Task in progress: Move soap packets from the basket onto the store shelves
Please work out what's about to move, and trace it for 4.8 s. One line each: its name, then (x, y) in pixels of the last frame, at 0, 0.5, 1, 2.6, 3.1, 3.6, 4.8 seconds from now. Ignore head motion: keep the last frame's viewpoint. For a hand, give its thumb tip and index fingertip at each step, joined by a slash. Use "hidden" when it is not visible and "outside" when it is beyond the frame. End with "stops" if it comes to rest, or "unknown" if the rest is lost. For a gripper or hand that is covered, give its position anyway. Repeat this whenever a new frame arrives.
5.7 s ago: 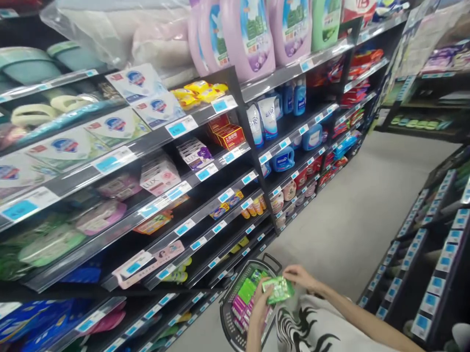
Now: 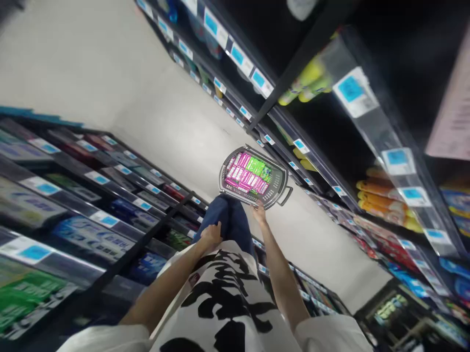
green soap packet: hidden (260, 168) (259, 168) hidden (240, 231) (269, 260) (358, 345)
right hand: (251, 204)/(256, 199) (260, 175)/(265, 175) (257, 172)/(263, 171) unknown

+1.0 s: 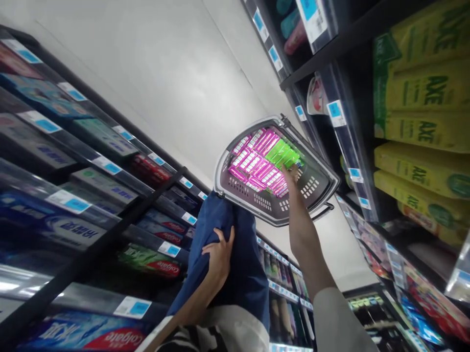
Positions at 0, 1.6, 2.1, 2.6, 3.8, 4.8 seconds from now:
green soap packet: (289, 159) hidden outside outside outside outside

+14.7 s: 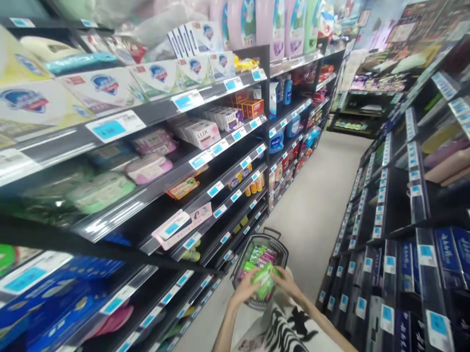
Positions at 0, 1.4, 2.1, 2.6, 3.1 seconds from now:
green soap packet: (264, 280) (295, 242) (302, 220) (258, 147) (250, 138)
right hand: (271, 272)/(270, 270) (301, 232)/(293, 231) (316, 211)/(310, 214) (323, 186)/(320, 191) (319, 180)/(316, 186)

